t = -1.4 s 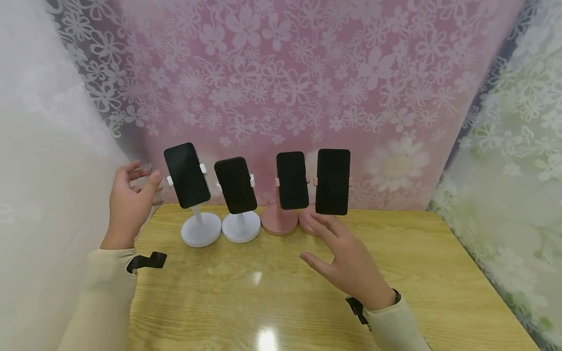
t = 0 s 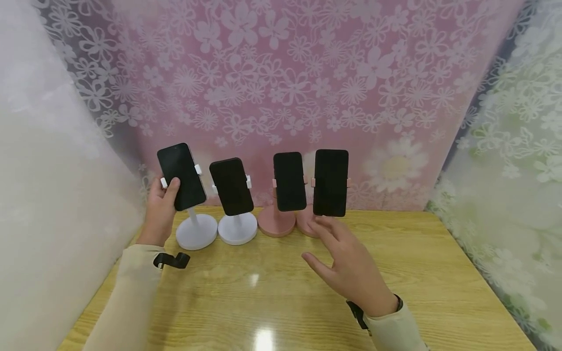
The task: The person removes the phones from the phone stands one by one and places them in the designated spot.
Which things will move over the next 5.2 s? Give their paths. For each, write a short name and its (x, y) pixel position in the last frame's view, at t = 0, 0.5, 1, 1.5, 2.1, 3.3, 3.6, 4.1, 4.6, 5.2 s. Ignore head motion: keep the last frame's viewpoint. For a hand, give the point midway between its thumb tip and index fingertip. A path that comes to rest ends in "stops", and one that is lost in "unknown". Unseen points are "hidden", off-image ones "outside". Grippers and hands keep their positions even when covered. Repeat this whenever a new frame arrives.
black smartphone with light blue edge: (182, 176) (182, 177) (177, 185) (152, 210) (170, 232) (293, 245) stops
white phone stand: (193, 216) (193, 217) (192, 222) (173, 245) (186, 281) (287, 277) stops
left hand: (181, 173) (180, 173) (175, 184) (149, 209) (165, 228) (290, 223) (276, 228) (281, 243) (276, 248) (276, 247)
right hand: (311, 240) (311, 239) (313, 239) (319, 237) (324, 234) (313, 246) (319, 240) (320, 236) (319, 250) (319, 251)

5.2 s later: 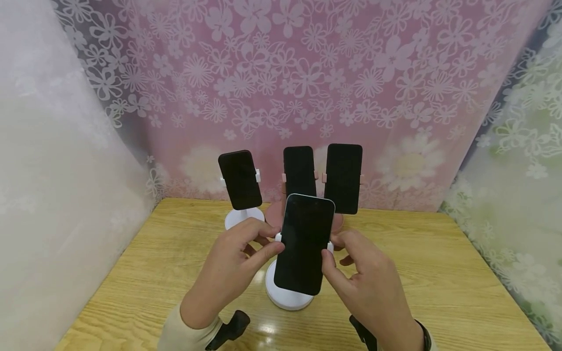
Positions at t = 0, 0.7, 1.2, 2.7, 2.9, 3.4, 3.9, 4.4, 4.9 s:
left hand: (287, 243) (288, 245) (287, 247) (289, 256) (289, 256) (291, 252) (292, 253) (287, 254) (286, 252)

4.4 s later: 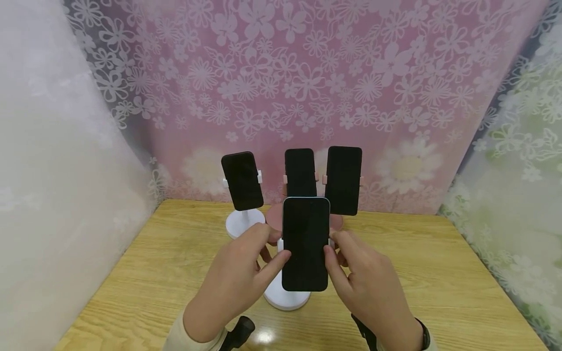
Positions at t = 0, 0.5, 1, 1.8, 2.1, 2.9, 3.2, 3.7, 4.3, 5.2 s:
right hand: (333, 249) (332, 249) (333, 247) (332, 246) (332, 246) (332, 245) (333, 245) (334, 247) (336, 229) (288, 206)

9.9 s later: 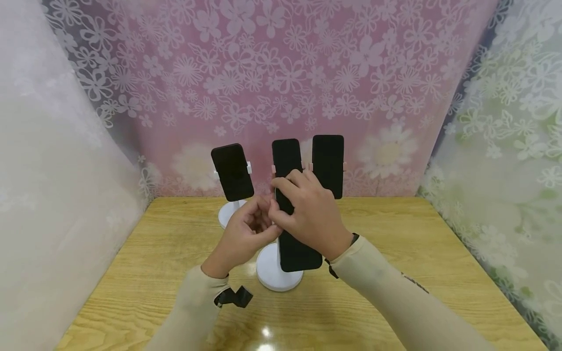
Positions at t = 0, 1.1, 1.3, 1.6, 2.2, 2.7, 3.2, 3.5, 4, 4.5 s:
black smartphone with light blue edge: (299, 226) (300, 225) (300, 226) (301, 227) (301, 227) (302, 229) (300, 233) (304, 236) (302, 240) (299, 244)
right hand: (280, 193) (280, 193) (280, 193) (281, 194) (280, 196) (281, 196) (283, 199) (284, 202) (282, 208) (281, 217)

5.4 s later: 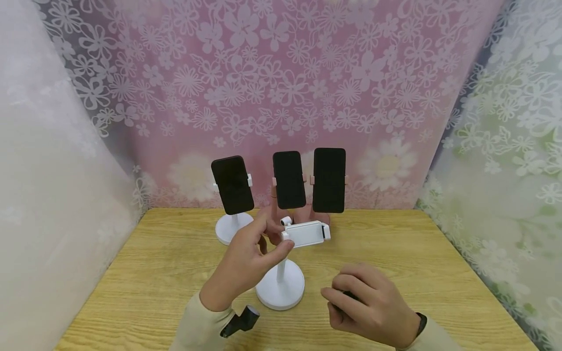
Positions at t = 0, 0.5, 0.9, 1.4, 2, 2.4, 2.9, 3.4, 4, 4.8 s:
black smartphone with light blue edge: (351, 305) (384, 310) (390, 305) (393, 299) (387, 289) (388, 285) (384, 286) (381, 281) stops
right hand: (334, 294) (364, 289) (372, 281) (373, 271) (371, 260) (369, 257) (367, 266) (359, 245) (342, 269) (350, 250)

